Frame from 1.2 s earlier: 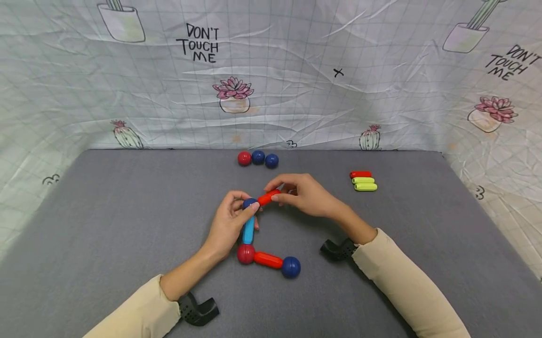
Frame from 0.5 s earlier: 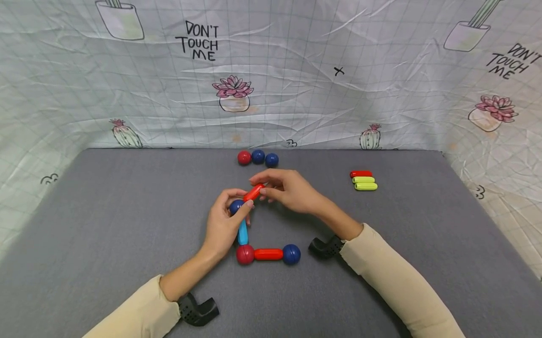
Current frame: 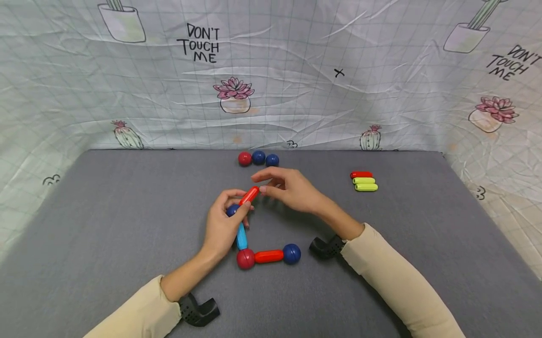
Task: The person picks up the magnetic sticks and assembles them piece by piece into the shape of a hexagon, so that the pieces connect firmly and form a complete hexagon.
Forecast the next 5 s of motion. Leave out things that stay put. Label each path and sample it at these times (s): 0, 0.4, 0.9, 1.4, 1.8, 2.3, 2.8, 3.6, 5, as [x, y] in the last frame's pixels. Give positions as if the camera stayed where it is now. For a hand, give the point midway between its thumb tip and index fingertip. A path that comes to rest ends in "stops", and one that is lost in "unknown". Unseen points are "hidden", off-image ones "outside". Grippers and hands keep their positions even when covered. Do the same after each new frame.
blue magnetic ball: [273, 161] [273, 161] [272, 162] [279, 170] [283, 168] [274, 172] [269, 180] [264, 185] [254, 184]
right hand: [255, 184] [276, 159] [268, 162] [275, 169] [278, 167] [270, 170] [266, 179] [261, 185] [253, 184]

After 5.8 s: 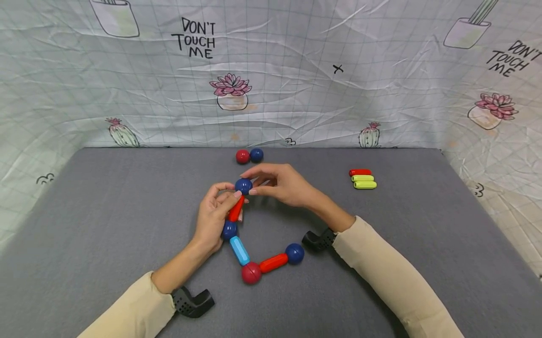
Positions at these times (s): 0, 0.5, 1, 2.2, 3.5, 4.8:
yellow magnetic stick: [365, 185] [365, 185] [365, 185] [365, 185] [365, 188] [308, 186]
right hand: [245, 185] [252, 176] [279, 167] [374, 183] [367, 190] [310, 189]

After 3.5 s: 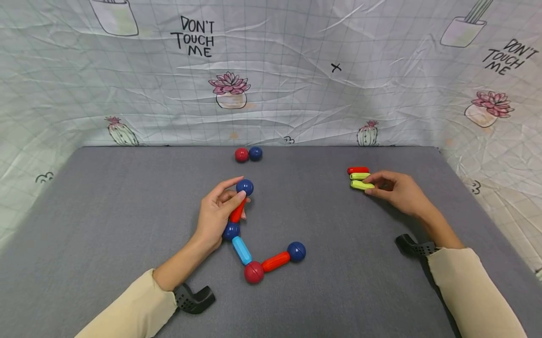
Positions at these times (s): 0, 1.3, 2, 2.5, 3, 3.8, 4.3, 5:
red magnetic stick: [237, 209] [238, 211] [238, 212] [238, 211] [238, 212] [238, 212] [234, 216] [227, 220]
blue magnetic ball: [245, 188] [245, 188] [246, 188] [246, 188] [246, 188] [246, 188] [236, 191] [224, 195]
yellow magnetic stick: [362, 186] [306, 183] [278, 187] [268, 187] [266, 187] [266, 187] [256, 186] [244, 185]
right hand: [365, 188] [308, 187] [280, 191] [271, 191] [269, 191] [267, 190] [259, 186] [249, 182]

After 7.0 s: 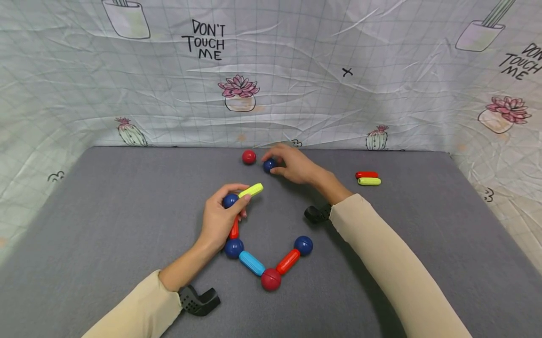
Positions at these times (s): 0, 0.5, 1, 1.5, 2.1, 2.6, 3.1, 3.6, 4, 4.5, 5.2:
magnetic ball-and-stick chain: [271, 280] [272, 281] [272, 280] [272, 279] [274, 280] [277, 285] stops
red magnetic stick: [234, 226] [234, 227] [235, 227] [235, 227] [237, 227] [233, 234] [231, 236] [233, 239] [233, 238] [232, 238] [226, 241]
blue magnetic ball: [231, 201] [231, 202] [231, 201] [231, 202] [233, 202] [233, 213] [231, 216] [232, 218] [231, 217] [231, 218] [221, 223]
yellow magnetic stick: [251, 191] [251, 191] [252, 192] [252, 192] [254, 192] [249, 198] [247, 200] [246, 201] [244, 198] [245, 199] [235, 204]
blue magnetic ball: [270, 165] [279, 174] [277, 179] [273, 183] [271, 183] [266, 186] [262, 188] [261, 187] [257, 184] [258, 187] [247, 188]
right hand: [264, 166] [273, 174] [275, 179] [270, 183] [268, 183] [263, 184] [259, 188] [264, 185] [307, 178] [354, 175] [372, 180]

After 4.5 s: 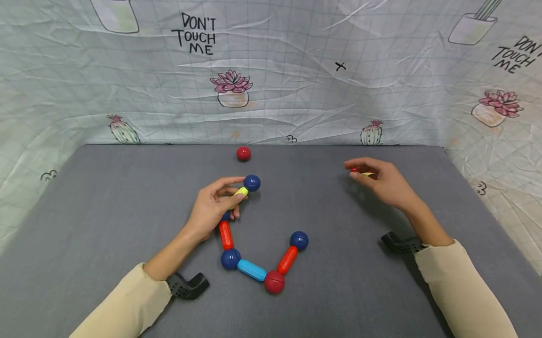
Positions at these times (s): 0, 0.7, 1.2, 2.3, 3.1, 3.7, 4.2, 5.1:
blue magnetic ball: [225, 215] [214, 220] stops
yellow magnetic stick: [239, 196] [229, 201] stops
blue magnetic ball: [252, 183] [241, 185] stops
yellow magnetic stick: [365, 175] [363, 177] [365, 178] [342, 180] [289, 176] [267, 179] [261, 178] [258, 177]
right hand: [348, 170] [367, 176] [366, 179] [341, 180] [288, 178] [266, 180] [260, 179] [256, 174]

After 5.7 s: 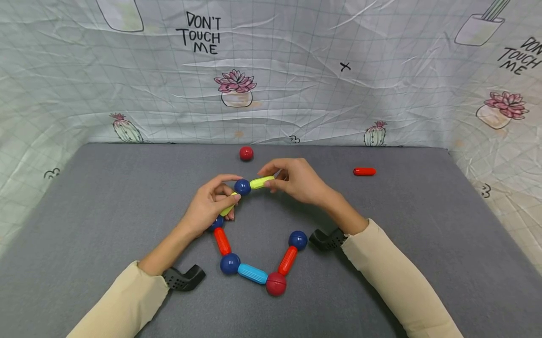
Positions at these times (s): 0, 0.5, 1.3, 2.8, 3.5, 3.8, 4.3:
red magnetic stick: [223, 241] [218, 249] [215, 259] stops
blue magnetic ball: [216, 223] [208, 231] [200, 242] stops
yellow magnetic stick: [229, 204] [221, 211] [208, 220] stops
blue magnetic ball: [242, 187] [232, 191] [213, 194] stops
yellow magnetic stick: [263, 182] [251, 184] [232, 183] [234, 185] stops
red magnetic ball: [246, 153] [246, 153] [246, 153] [264, 170] [262, 171] [258, 174] [254, 177]
right hand: [261, 181] [250, 182] [248, 158] [255, 174] [255, 173] [251, 177] [248, 179]

